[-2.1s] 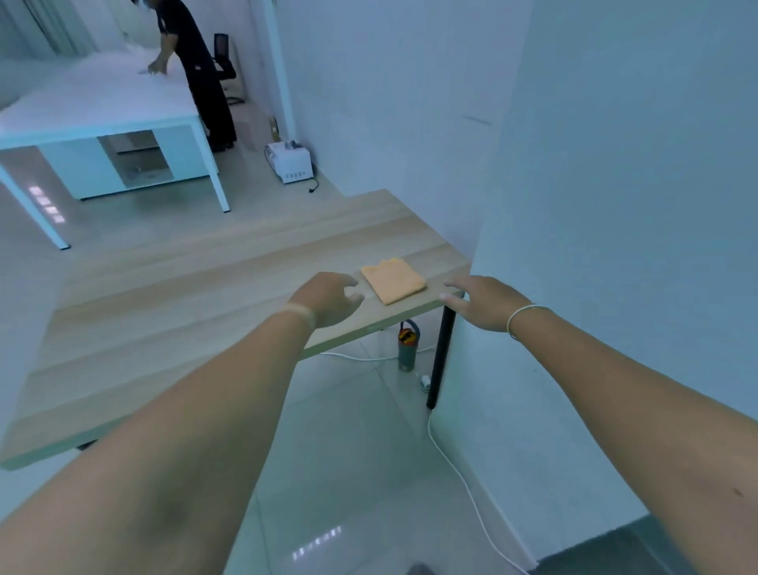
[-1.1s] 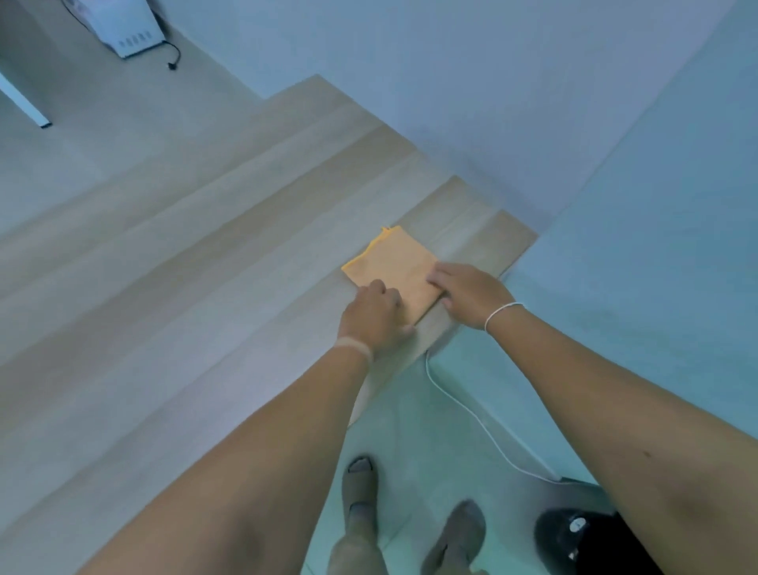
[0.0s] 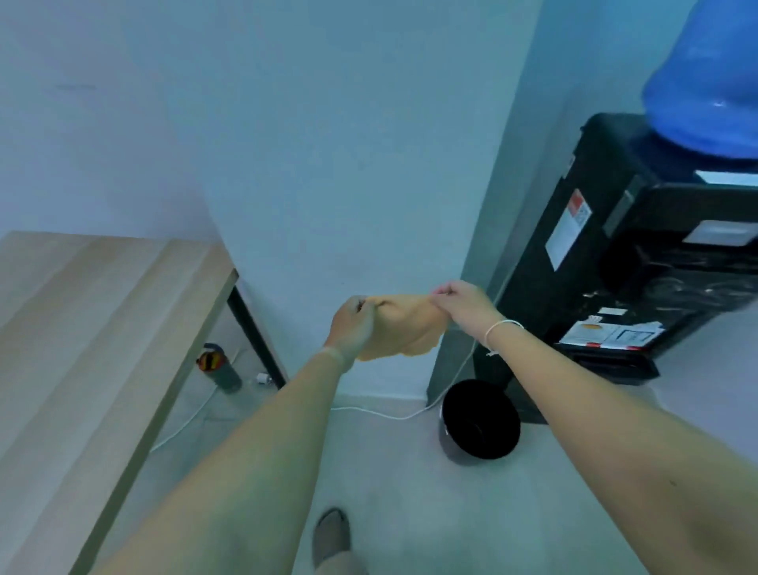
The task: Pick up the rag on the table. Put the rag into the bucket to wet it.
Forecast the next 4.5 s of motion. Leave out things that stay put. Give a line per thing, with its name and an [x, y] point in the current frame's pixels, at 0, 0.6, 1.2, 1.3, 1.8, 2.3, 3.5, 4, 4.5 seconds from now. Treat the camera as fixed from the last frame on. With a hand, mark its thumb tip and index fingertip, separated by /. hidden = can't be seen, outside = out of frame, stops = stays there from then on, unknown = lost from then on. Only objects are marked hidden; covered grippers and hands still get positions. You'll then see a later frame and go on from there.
orange rag: [403, 325] [510, 307] [532, 328] [540, 336] [559, 400] [549, 436] [519, 449] [509, 453] [504, 449]
left hand: [372, 301]/[380, 305] [491, 271]/[495, 287] [518, 313]/[522, 311] [522, 322]/[526, 321] [537, 394]/[540, 392] [532, 432]/[537, 430] [505, 444]/[510, 443] [496, 452]/[497, 453] [491, 447]/[488, 445]
right hand: [430, 296]/[425, 297] [536, 309]/[543, 307] [552, 321]/[554, 318] [557, 327]/[557, 322] [577, 387]/[562, 370] [563, 423]/[548, 405] [533, 434]/[521, 419] [524, 436]/[513, 421] [519, 432]/[511, 417]

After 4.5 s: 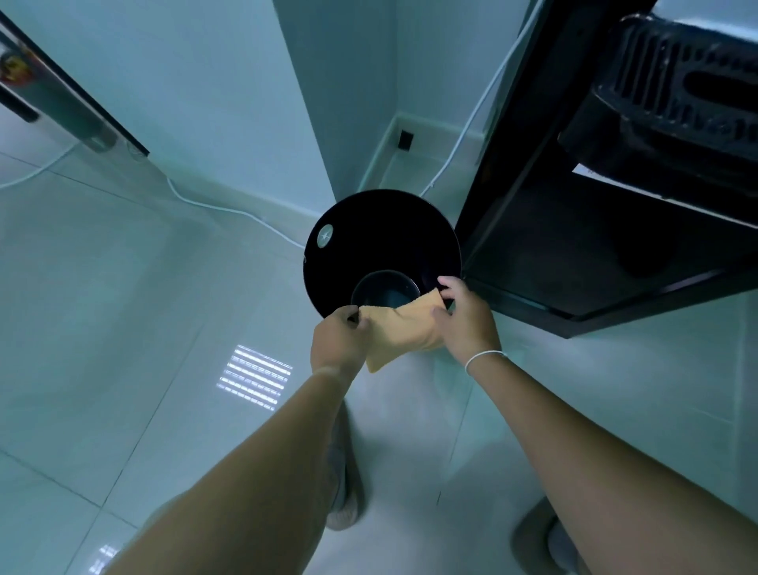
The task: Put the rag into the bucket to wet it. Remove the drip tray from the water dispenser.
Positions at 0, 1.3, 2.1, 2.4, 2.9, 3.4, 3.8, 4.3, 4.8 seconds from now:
black drip tray base: [696, 133] [696, 133] [717, 170] outside [617, 196] [430, 290] [430, 295] [399, 257] [390, 249]
black slotted drip tray grate: [720, 91] [720, 91] [745, 127] outside [642, 141] [437, 261] [434, 273] [402, 270] [390, 261]
left hand: [362, 316]/[367, 313] [608, 94]/[571, 128] [604, 98]/[582, 124] [670, 6]/[635, 39] [445, 126]/[454, 145] [316, 253]/[325, 264] [354, 284]/[365, 280] [339, 255]/[346, 223] [368, 267]/[381, 226]
right hand: [438, 307]/[438, 276] outside outside outside outside [534, 313]/[527, 317] [488, 290]/[487, 290] [406, 247]/[407, 208] [398, 239]/[377, 199]

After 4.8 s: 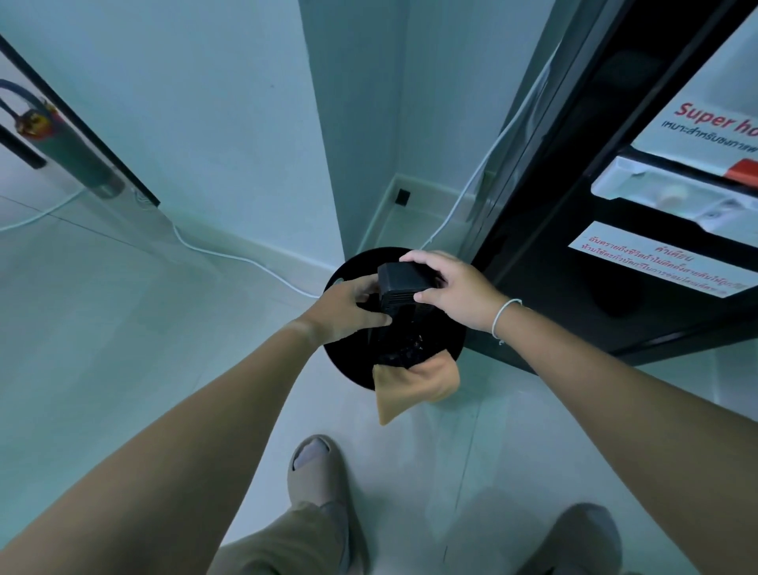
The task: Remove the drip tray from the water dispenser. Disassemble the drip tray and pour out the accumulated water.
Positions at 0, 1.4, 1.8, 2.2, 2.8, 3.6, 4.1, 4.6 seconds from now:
black drip tray base: [403, 303] [390, 288] [372, 291] [341, 281] [326, 280] [330, 281] [334, 284] [336, 286]
black slotted drip tray grate: [403, 315] [398, 302] [403, 303] [431, 283] [463, 325] [448, 303] [462, 316] [463, 320]
left hand: [386, 322]/[398, 285] [386, 318]/[383, 267] [358, 309]/[370, 264] [327, 291]/[327, 264] [306, 286]/[298, 267] [314, 284]/[310, 268] [319, 286]/[314, 271] [321, 289]/[318, 275]
right hand: [415, 298]/[397, 262] [402, 287]/[409, 280] [402, 295]/[403, 285] [435, 275]/[439, 278] [484, 349]/[480, 349] [472, 332]/[466, 328] [485, 350]/[479, 350] [496, 342]/[492, 349]

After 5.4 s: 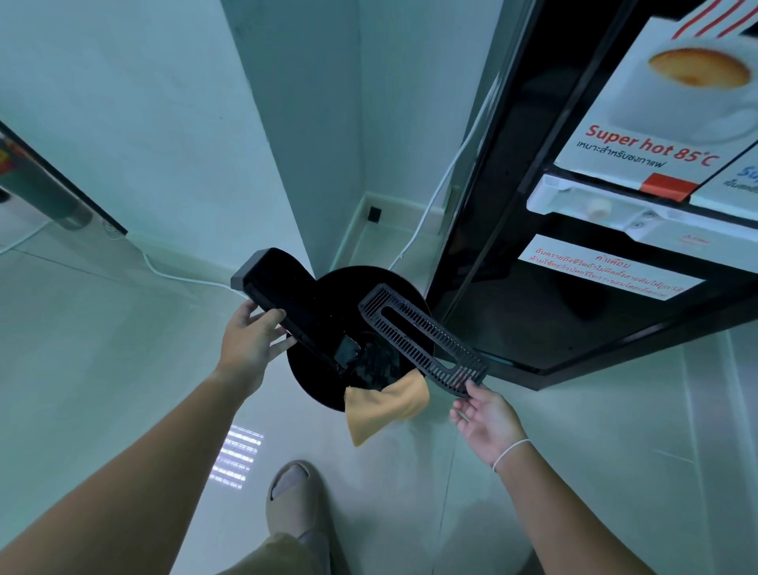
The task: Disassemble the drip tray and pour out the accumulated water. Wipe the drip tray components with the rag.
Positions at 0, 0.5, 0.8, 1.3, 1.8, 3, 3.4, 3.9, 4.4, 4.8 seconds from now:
orange rag: [385, 405] [385, 405] [385, 405] [385, 405] [378, 414] [343, 272] [341, 279] [338, 291] [358, 297] [359, 286]
black drip tray base: [298, 308] [295, 308] [297, 311] [301, 316] [299, 315] [319, 317] [317, 297] [332, 311] [324, 276] [306, 256]
black slotted drip tray grate: [422, 339] [417, 315] [413, 316] [422, 387] stops
left hand: [281, 312]/[276, 297] [278, 312]/[274, 296] [280, 314]/[276, 297] [285, 316]/[280, 301] [280, 312]/[276, 294] [331, 309]/[328, 299] [322, 299]/[327, 291] [332, 306]/[341, 288] [310, 275]/[308, 272] [278, 243]/[286, 228]
right hand: [461, 386]/[462, 386] [440, 384]/[448, 382] [442, 375]/[450, 376] [417, 413]/[422, 394] [404, 411]/[414, 417] [356, 266]/[335, 251] [334, 259]/[331, 255] [327, 268]/[308, 258] [378, 267]/[371, 287] [371, 257]/[353, 248]

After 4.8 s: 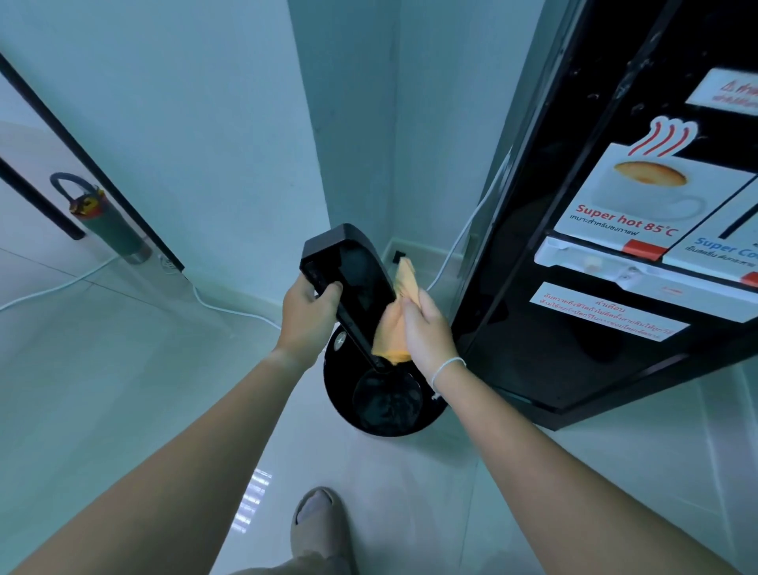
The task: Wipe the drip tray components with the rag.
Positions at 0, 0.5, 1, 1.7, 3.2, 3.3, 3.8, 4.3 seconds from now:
orange rag: [397, 320] [408, 336] [418, 335] [437, 331] [402, 316] [400, 333] [426, 357] [391, 300]
black drip tray base: [355, 294] [341, 292] [344, 297] [367, 323] [380, 358] [382, 337] [374, 339] [363, 346]
left hand: [334, 283]/[343, 272] [308, 283]/[313, 270] [308, 305]/[305, 296] [303, 336]/[291, 329] [362, 315]/[365, 337] [360, 300]/[364, 317] [346, 323]/[358, 317] [331, 349]/[351, 323]
right hand: [407, 296]/[392, 289] [421, 312]/[409, 308] [443, 316]/[432, 308] [454, 312]/[454, 318] [416, 285]/[413, 289] [407, 305]/[407, 305] [432, 345]/[431, 342] [411, 311]/[391, 303]

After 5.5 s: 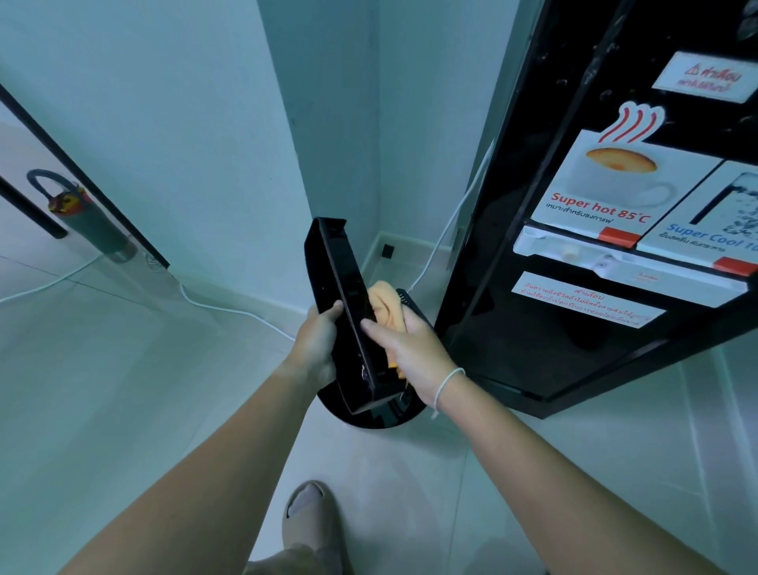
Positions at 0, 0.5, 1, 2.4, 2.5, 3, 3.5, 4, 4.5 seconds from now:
orange rag: [388, 314] [381, 326] [394, 269] [392, 364] [399, 373] [394, 409] [379, 420] [395, 437] [395, 428]
black drip tray base: [352, 315] [355, 311] [356, 320] [319, 292] [310, 295] [311, 315] [318, 328] [326, 330] [336, 330]
left hand: [344, 306]/[348, 304] [353, 274]/[380, 299] [347, 295]/[375, 305] [304, 261]/[299, 273] [294, 266]/[294, 273] [295, 285]/[298, 293] [306, 298]/[306, 306] [314, 299]/[318, 309] [323, 300]/[337, 309]
right hand: [360, 322]/[358, 307] [368, 343]/[356, 330] [394, 260]/[382, 238] [402, 361]/[380, 354] [410, 370]/[390, 362] [398, 396]/[399, 369] [388, 411]/[386, 387] [415, 430]/[417, 422] [424, 436]/[438, 427]

